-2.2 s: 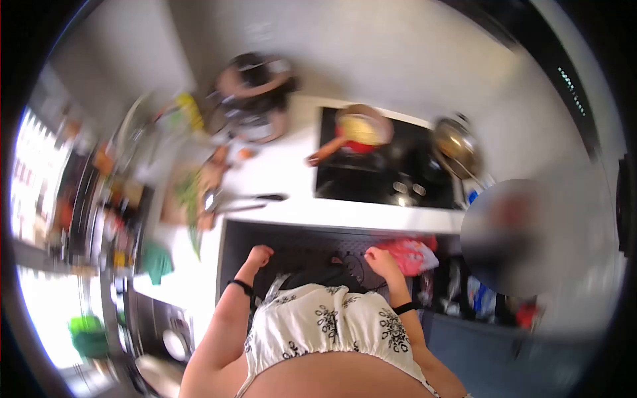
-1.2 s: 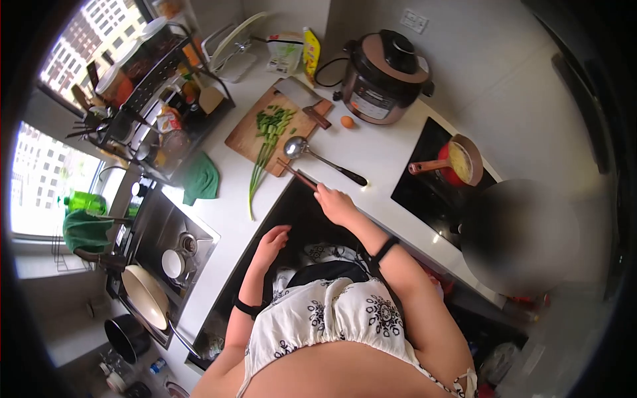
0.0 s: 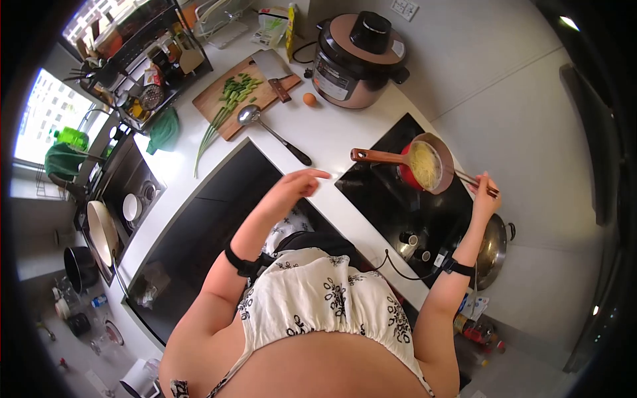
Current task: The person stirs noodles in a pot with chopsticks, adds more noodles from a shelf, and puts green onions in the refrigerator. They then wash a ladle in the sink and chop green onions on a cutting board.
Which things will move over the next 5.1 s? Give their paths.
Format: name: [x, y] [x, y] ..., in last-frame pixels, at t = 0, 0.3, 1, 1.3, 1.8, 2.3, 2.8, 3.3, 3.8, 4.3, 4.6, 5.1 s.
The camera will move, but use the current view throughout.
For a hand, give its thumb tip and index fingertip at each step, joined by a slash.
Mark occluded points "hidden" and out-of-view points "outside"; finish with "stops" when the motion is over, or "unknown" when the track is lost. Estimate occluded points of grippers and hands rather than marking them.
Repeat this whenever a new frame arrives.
pair of dark wooden chopsticks: [470, 180] [449, 169] [444, 164] [457, 174] [444, 167] [436, 194] [441, 191] [451, 190] [439, 174] [444, 193] [449, 191] [447, 176]
left hand: [314, 178]/[329, 178] [245, 159]/[261, 156] [246, 135]/[259, 136] [243, 138]/[255, 136] [239, 139]/[252, 138] [247, 134]/[260, 134] [260, 130]/[272, 132] [252, 136]/[264, 137] [242, 140]/[254, 140] [240, 140]/[252, 139] [247, 135]/[259, 135] [239, 137]/[252, 137]
right hand: [488, 173]/[479, 175] [458, 155]/[457, 162] [449, 155]/[449, 159] [464, 164]/[465, 170] [453, 155]/[448, 161] [452, 188]/[443, 191] [459, 212]/[449, 205] [470, 189]/[462, 190] [451, 163]/[447, 168] [460, 185]/[450, 191] [460, 185]/[454, 191] [456, 165]/[452, 173]

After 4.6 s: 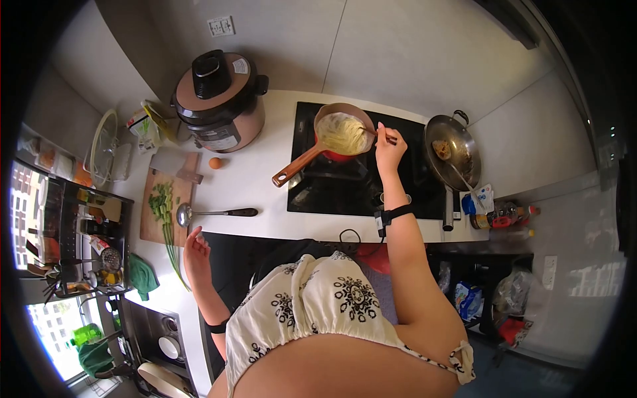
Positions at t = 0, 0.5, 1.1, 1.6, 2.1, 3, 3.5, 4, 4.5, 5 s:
pair of dark wooden chopsticks: [377, 135] [364, 126] [348, 130] [367, 121] [354, 124] [400, 194] [448, 267] [485, 284] [490, 287] [489, 288]
left hand: [190, 236]/[199, 228] [187, 241]/[196, 233] [186, 241]/[195, 232] [185, 241]/[194, 233] [189, 238]/[197, 230] [326, 223]/[338, 216] [451, 266]/[446, 279] [484, 289]/[478, 296] [490, 290]/[483, 299] [490, 292]/[482, 300]
right hand: [379, 125]/[380, 134] [362, 112]/[366, 121] [347, 120]/[349, 124] [365, 111]/[368, 114] [353, 113]/[355, 119] [420, 213]/[409, 215] [436, 301]/[451, 286] [529, 304]/[528, 302] [506, 290]/[507, 288] [505, 293]/[504, 293]

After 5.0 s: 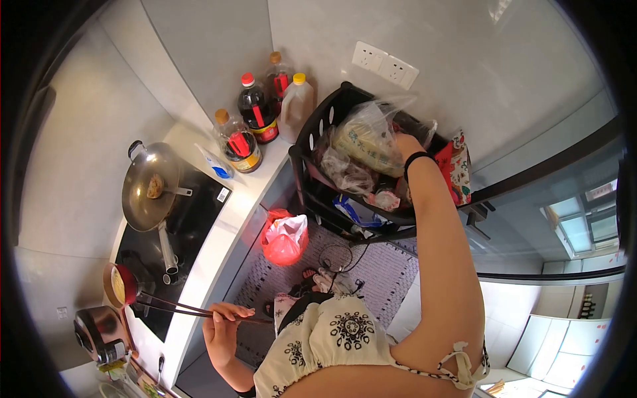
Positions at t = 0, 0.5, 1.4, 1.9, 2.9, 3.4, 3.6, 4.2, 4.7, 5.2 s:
pair of dark wooden chopsticks: [202, 311] [206, 306] [209, 313] [209, 321] outside outside outside outside outside outside
small bundle of dry noodles: hidden hidden hidden hidden [268, 201] [124, 301] [113, 291] [123, 282] stops
left hand: [213, 310]/[230, 317] [220, 305]/[237, 313] [221, 313]/[238, 320] [220, 321]/[237, 326] outside outside outside outside outside outside
right hand: [389, 147]/[392, 145] [390, 147]/[391, 143] [397, 135]/[394, 132] [397, 131]/[396, 128] [324, 235]/[339, 231] [134, 310]/[138, 305] [120, 294]/[122, 293] [96, 320]/[90, 316] outside outside

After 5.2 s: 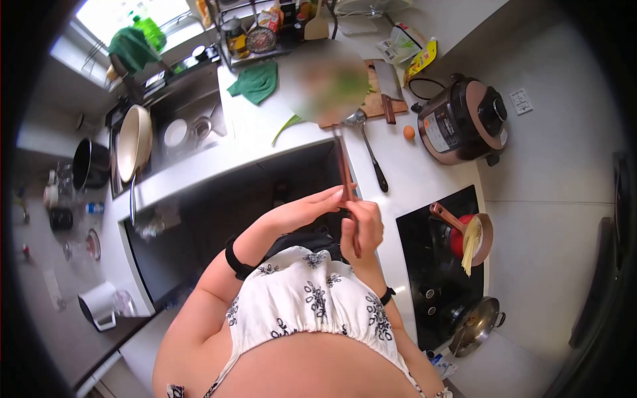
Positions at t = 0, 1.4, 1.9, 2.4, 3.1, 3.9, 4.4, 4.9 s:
pair of dark wooden chopsticks: [348, 189] [327, 66] [184, 189] [147, 388] outside [103, 394] [100, 394] [94, 391]
bunch of green onion stalks: [292, 121] [233, 128] [156, 313] outside outside [98, 395] [97, 394] [92, 391]
left hand: [338, 193]/[354, 186] [230, 152]/[225, 152] [177, 314]/[179, 308] outside outside [100, 395]/[101, 393] [98, 393]/[98, 392] [92, 390]/[93, 389]
right hand: [346, 215]/[350, 203] [333, 79]/[328, 76] [198, 203]/[196, 195] [156, 393]/[152, 386] outside [105, 392]/[104, 393] [84, 366]/[84, 367] [71, 345]/[72, 345]

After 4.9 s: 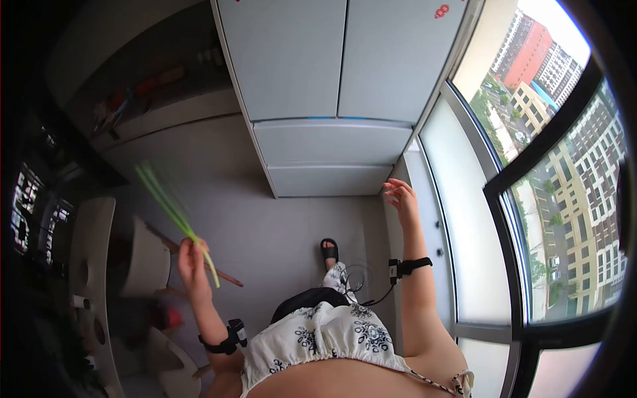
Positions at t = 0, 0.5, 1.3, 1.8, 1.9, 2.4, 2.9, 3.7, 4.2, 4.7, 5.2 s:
pair of dark wooden chopsticks: [195, 259] [174, 183] [178, 131] [223, 101] [236, 92] [327, 54] [356, 48] [331, 41] [340, 38] [313, 27] [334, 21]
bunch of green onion stalks: [186, 227] [154, 162] [190, 104] [250, 87] [268, 80] [367, 55] [391, 48] [372, 43] [384, 33] [410, 4] [412, 4]
right refrigerator door: [398, 55] [406, 22] [408, 23] [440, 47] [453, 52] [495, 63] [481, 27] stops
left hand: [195, 244]/[202, 244] [169, 170]/[170, 172] [196, 120]/[198, 120] [246, 103]/[249, 102] [262, 97]/[264, 95] [359, 67]/[358, 65] [385, 58]/[384, 57] [358, 53]/[358, 50] [368, 49]/[369, 41] [346, 33]/[350, 30] [357, 26]/[358, 21]
right hand: [396, 188]/[389, 179] [368, 121]/[357, 124] [371, 119]/[357, 125] [400, 150]/[396, 160] [412, 157]/[409, 164] [455, 176]/[450, 177] [425, 194]/[422, 207] [411, 109]/[413, 109] [383, 29]/[374, 34] [399, 1]/[400, 6] outside/[400, 4]

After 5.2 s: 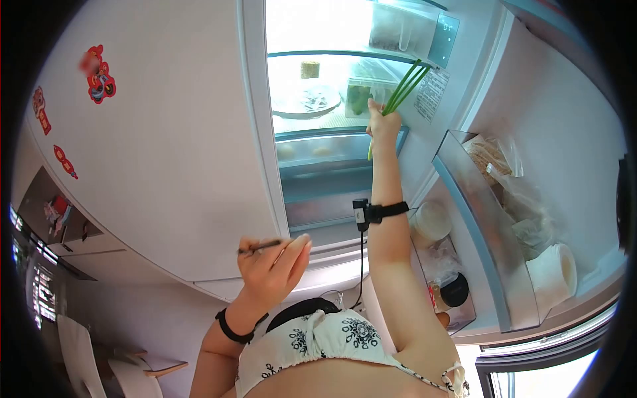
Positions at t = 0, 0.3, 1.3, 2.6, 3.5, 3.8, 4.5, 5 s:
pair of dark wooden chopsticks: [259, 247] [302, 151] [352, 84] [331, 41] [327, 46] [327, 45] [332, 62] [339, 76]
bunch of green onion stalks: [392, 104] [402, 116] [412, 123] [405, 126] [402, 95] [398, 86] hidden hidden
clear plastic vegetable container: [370, 97] [377, 107] [392, 113] stops
clear plastic container lid: [373, 74] [373, 74] [391, 83] [395, 59] [396, 58] [396, 58] [395, 76] [393, 80]
left hand: [303, 243]/[304, 239] [353, 165]/[352, 161] [391, 105]/[388, 93] [383, 62]/[378, 55] [384, 65]/[377, 56] [385, 64]/[378, 54] [387, 85]/[379, 76] [388, 98]/[383, 88]
right hand: [370, 98]/[372, 106] [377, 116]/[381, 125] [396, 124]/[398, 131] [410, 167]/[425, 142] [404, 121]/[416, 110] [404, 96]/[408, 91] [411, 98]/[407, 98] [417, 102]/[425, 89]

